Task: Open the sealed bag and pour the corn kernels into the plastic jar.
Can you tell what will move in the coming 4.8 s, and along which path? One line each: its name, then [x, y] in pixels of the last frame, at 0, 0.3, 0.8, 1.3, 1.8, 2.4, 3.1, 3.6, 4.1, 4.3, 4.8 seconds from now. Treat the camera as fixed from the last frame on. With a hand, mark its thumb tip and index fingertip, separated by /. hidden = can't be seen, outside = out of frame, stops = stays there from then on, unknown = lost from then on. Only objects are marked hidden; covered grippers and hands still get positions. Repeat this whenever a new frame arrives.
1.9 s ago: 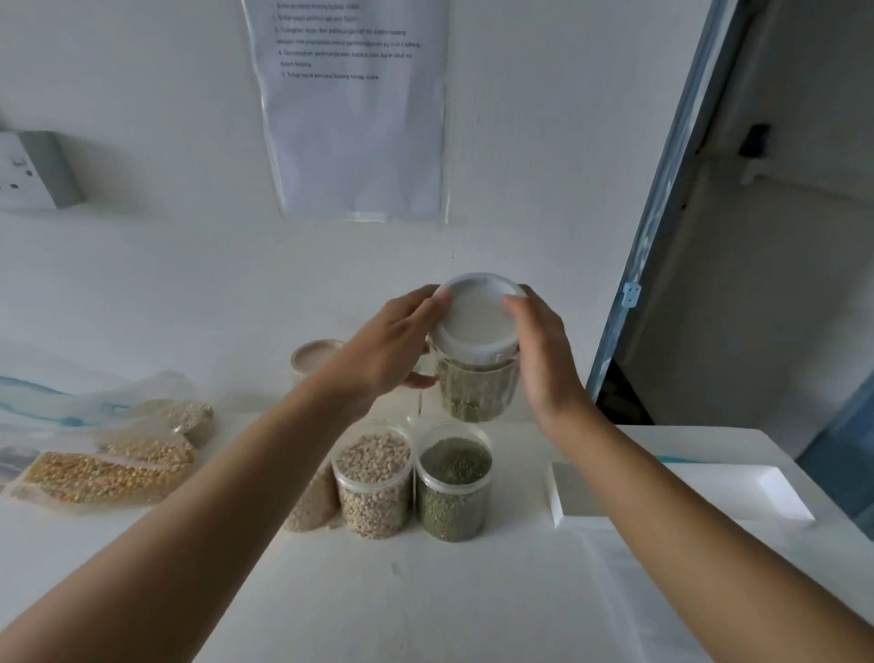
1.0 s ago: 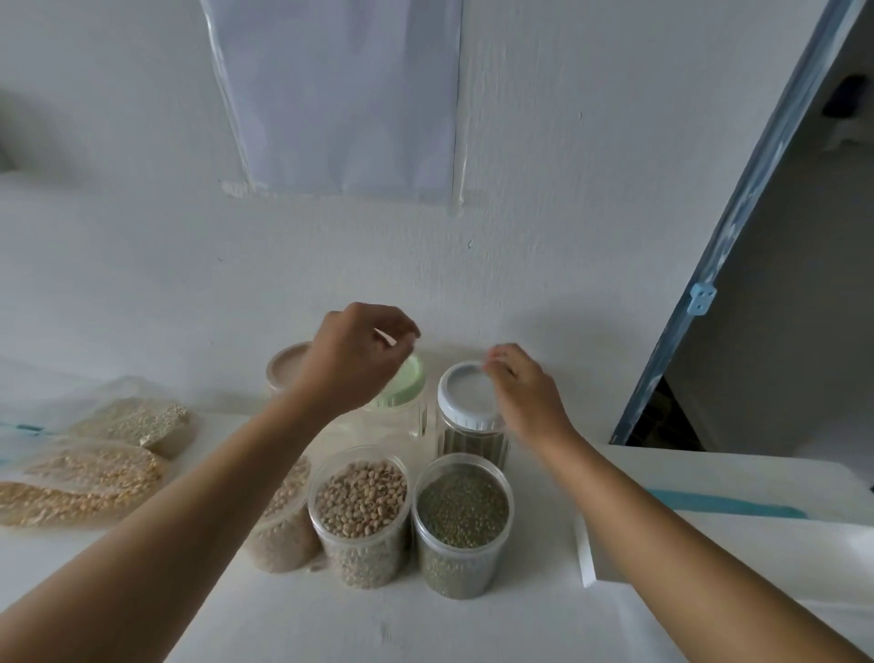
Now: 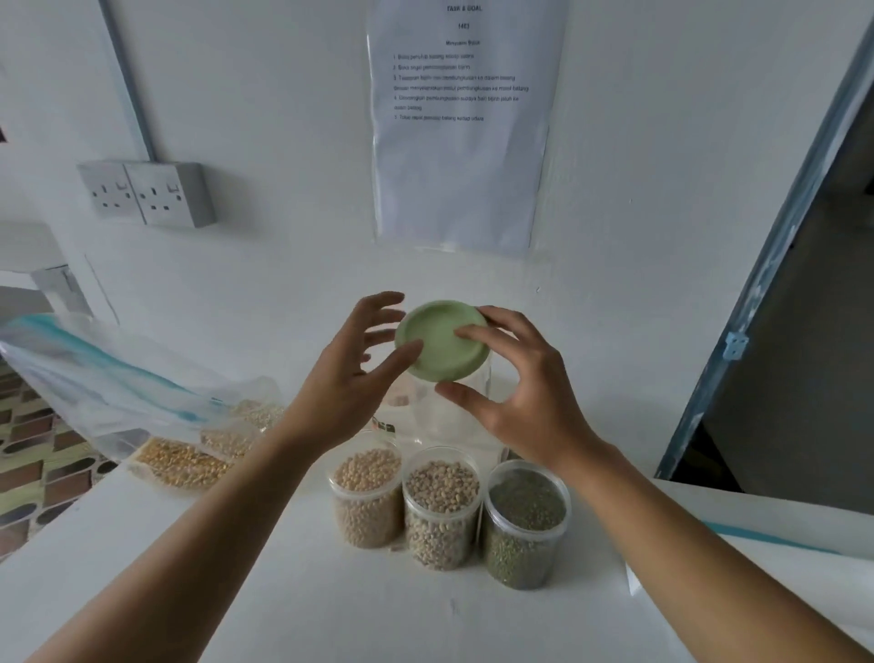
clear plastic jar: [437, 407] [324, 521] [275, 632] [301, 630] [313, 626] [314, 611] [364, 578] [386, 576] [390, 583] stops
green jar lid: [441, 340] [326, 430] [273, 555] [273, 557] [270, 569] [278, 554] [403, 514] [485, 660] [494, 659] stops
left hand: [424, 338]/[410, 302] [302, 425]/[345, 403] [284, 623]/[310, 514] [315, 633]/[335, 530] [324, 624]/[343, 537] [327, 626]/[346, 525] [363, 625]/[376, 512] [379, 638]/[388, 516] [358, 631]/[368, 515] [292, 554]/[312, 499] [92, 432]/[97, 417]
right hand: [440, 384]/[459, 332] [346, 475]/[358, 421] [262, 599]/[291, 503] [244, 600]/[258, 529] [255, 606]/[240, 589] [236, 542]/[290, 491] [402, 485]/[401, 474] [468, 616]/[462, 597] [472, 565]/[455, 554] [437, 498]/[425, 504] [194, 447]/[209, 412]

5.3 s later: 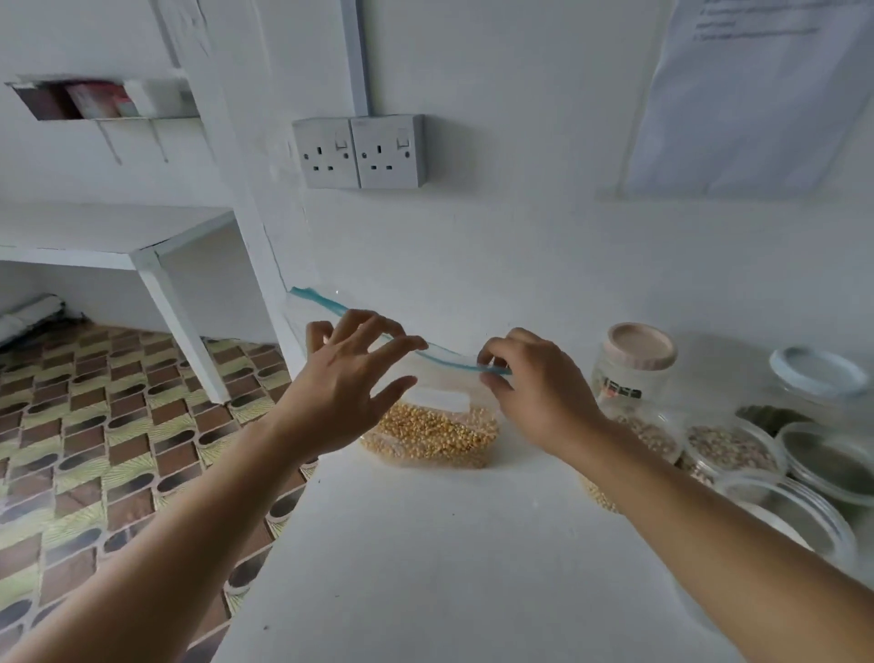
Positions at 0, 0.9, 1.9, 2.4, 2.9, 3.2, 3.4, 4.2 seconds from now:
zip bag of corn kernels: [423, 410] [422, 396] [425, 417] [459, 525] [475, 540] [473, 542] [464, 526] [439, 487]
left hand: [413, 381]/[417, 347] [376, 340]/[370, 311] [418, 323]/[433, 316] [475, 363]/[490, 347] [583, 393]/[573, 371] [540, 403]/[537, 387] [419, 372]/[420, 357] [361, 376]/[364, 378]
right hand: [482, 377]/[480, 367] [490, 346]/[513, 301] [511, 340]/[515, 311] [568, 378]/[566, 358] [563, 411]/[567, 392] [558, 418]/[565, 419] [574, 387]/[592, 403] [522, 362]/[526, 345]

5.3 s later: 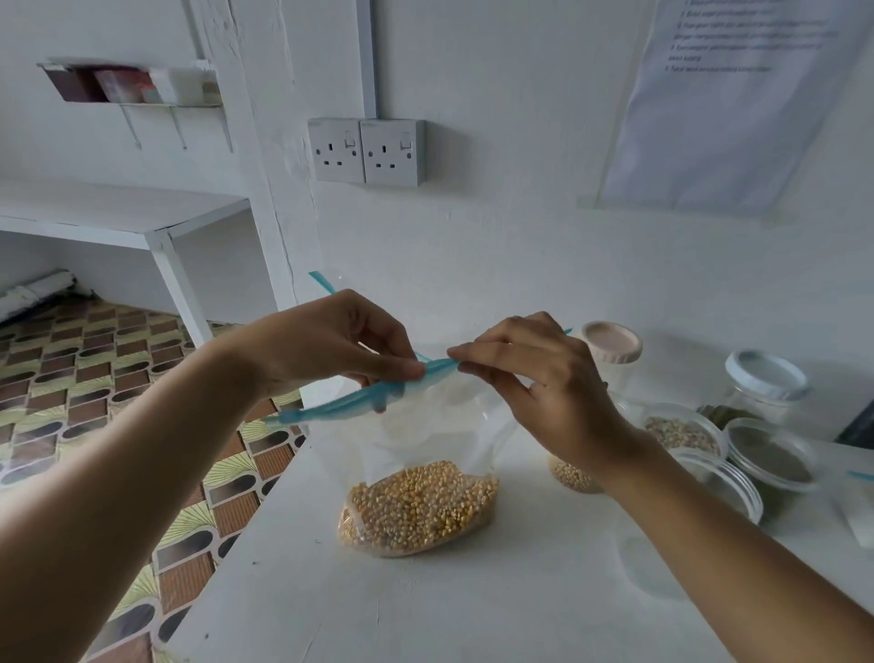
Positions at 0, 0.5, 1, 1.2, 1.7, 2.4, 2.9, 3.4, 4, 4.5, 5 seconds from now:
zip bag of corn kernels: [417, 462] [414, 443] [405, 452] [407, 453] [392, 453] [412, 432] [458, 393] [470, 405] [473, 407] [468, 399] [444, 418]
left hand: [420, 368]/[423, 382] [387, 279]/[387, 286] [334, 358]/[352, 375] [339, 353]/[367, 347] [272, 399]/[308, 408] [356, 496]/[364, 491] [345, 390]/[357, 387] [345, 392]/[353, 382] [313, 387]/[325, 387] [308, 338]/[320, 344] [305, 342]/[318, 352]
right hand: [470, 362]/[458, 339] [461, 401]/[457, 400] [431, 394]/[438, 417] [408, 397]/[402, 376] [300, 432]/[323, 380] [340, 328]/[353, 331] [510, 257]/[512, 278] [537, 288]/[526, 307] [564, 300]/[550, 315] [600, 304]/[581, 319] [586, 339]/[567, 360]

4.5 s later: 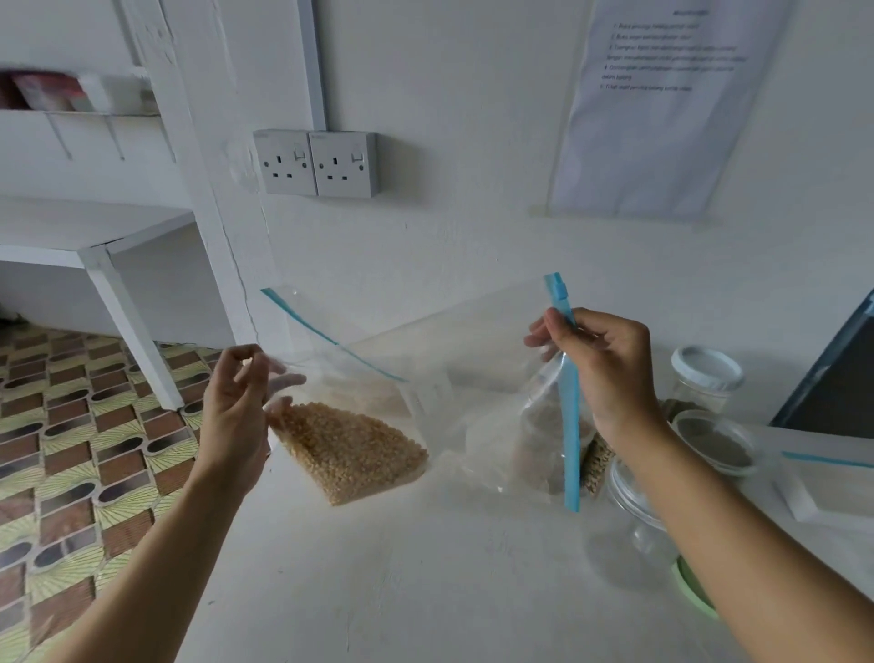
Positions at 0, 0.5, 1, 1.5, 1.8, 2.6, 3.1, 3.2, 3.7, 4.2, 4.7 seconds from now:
zip bag of corn kernels: [430, 410] [407, 431] [403, 443] [404, 439] [408, 422] [489, 350] [530, 330] [538, 327] [557, 333] [566, 336] [570, 336]
left hand: [261, 358]/[274, 363] [258, 362]/[272, 371] [249, 391]/[273, 395] [273, 404]/[284, 414] [261, 372]/[274, 378] [302, 232]/[318, 249] [351, 181]/[368, 204] [359, 173]/[379, 195] [389, 160]/[408, 186] [410, 150]/[428, 176] [422, 137]/[441, 162]
right hand: [551, 310]/[535, 325] [541, 344]/[524, 366] [526, 360]/[511, 365] [526, 361]/[516, 362] [552, 344]/[543, 344] [698, 246]/[679, 259] [767, 243]/[734, 252] [774, 244]/[741, 256] [801, 256]/[771, 268] [808, 272]/[777, 288] [816, 279]/[782, 293]

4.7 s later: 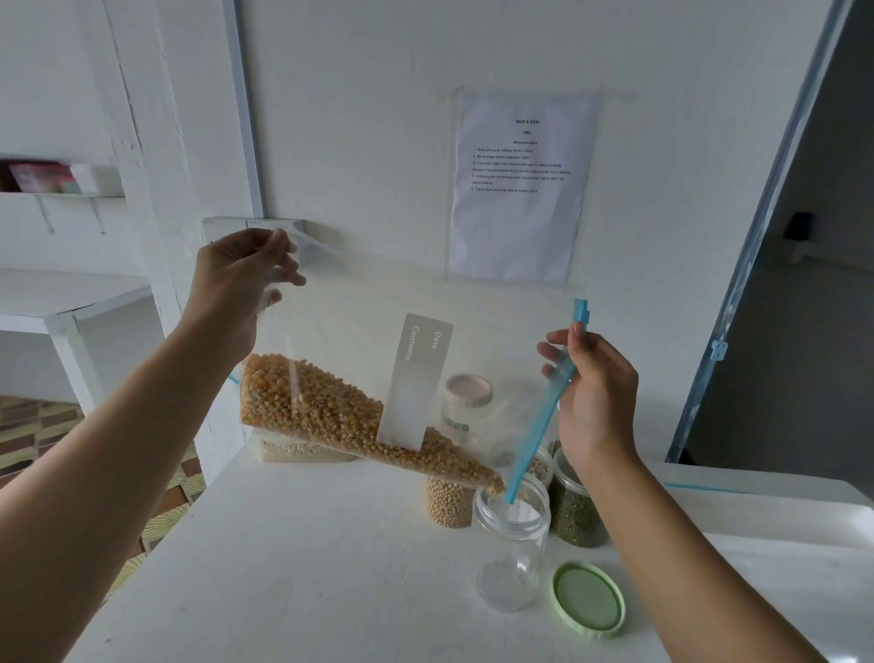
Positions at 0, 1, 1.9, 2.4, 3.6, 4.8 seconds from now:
zip bag of corn kernels: [400, 372] [408, 368] [412, 376] [410, 377] [416, 377] [421, 374]
left hand: [286, 234]/[299, 251] [308, 215]/[320, 229] [318, 220]/[329, 236] [316, 219]/[327, 235] [330, 218]/[340, 231] [340, 209]/[348, 225]
right hand: [574, 327]/[552, 338] [588, 335]/[568, 343] [583, 344]/[565, 362] [582, 340]/[564, 357] [579, 345]/[561, 363] [585, 351]/[566, 366]

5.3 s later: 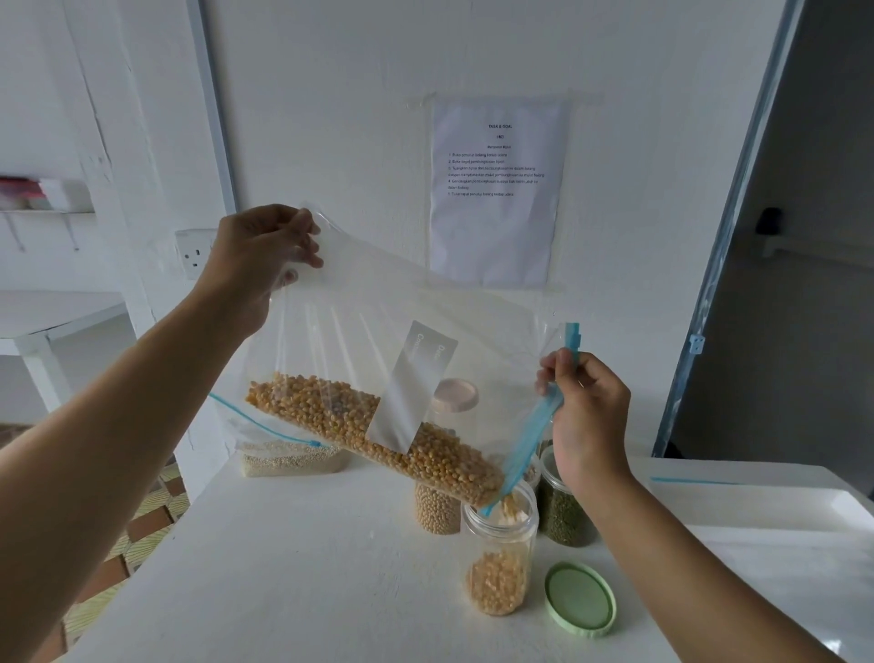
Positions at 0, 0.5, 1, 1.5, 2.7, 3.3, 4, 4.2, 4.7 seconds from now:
left hand: [312, 216]/[320, 232] [312, 215]/[321, 230] [314, 209]/[323, 227] [318, 210]/[328, 226] [318, 205]/[327, 224] [321, 201]/[332, 220] [332, 200]/[341, 221] stops

